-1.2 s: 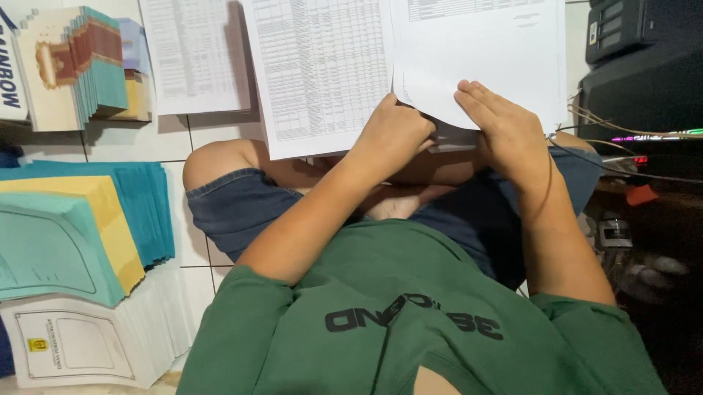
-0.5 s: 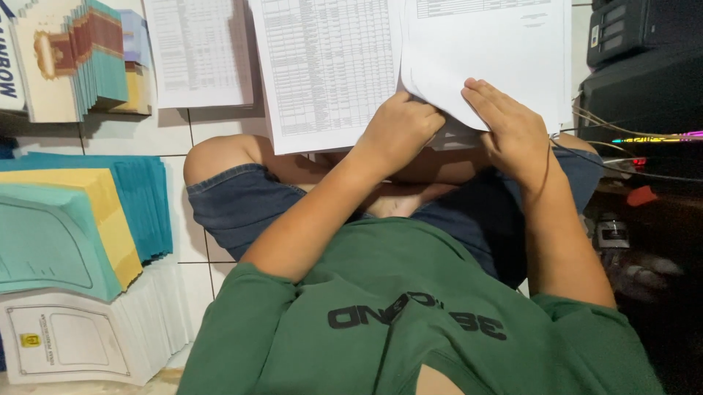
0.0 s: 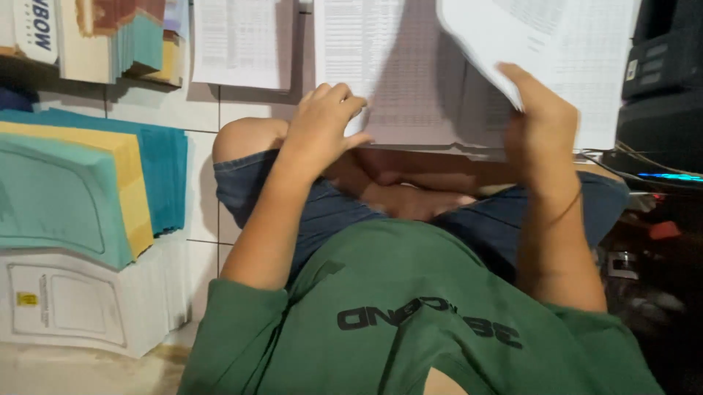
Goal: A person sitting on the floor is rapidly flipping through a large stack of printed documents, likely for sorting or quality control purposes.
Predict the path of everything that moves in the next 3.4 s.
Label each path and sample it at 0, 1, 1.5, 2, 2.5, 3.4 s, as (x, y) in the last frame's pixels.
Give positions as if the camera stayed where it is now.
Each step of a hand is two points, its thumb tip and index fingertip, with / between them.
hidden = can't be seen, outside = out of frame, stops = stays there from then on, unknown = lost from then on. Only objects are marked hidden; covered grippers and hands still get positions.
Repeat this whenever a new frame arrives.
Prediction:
bundle of white printed sheets: (511, 33) (662, 65) (552, 58) (419, 28) (393, 35) (563, 68)
left hand: (371, 136)/(362, 110) (502, 143)/(489, 130) (506, 124)/(507, 126) (358, 138)/(351, 120) (366, 93)/(363, 90) (509, 119)/(508, 128)
right hand: (523, 107)/(500, 67) outside (527, 141)/(521, 99) (449, 82)/(434, 39) (402, 104)/(385, 83) (526, 139)/(522, 97)

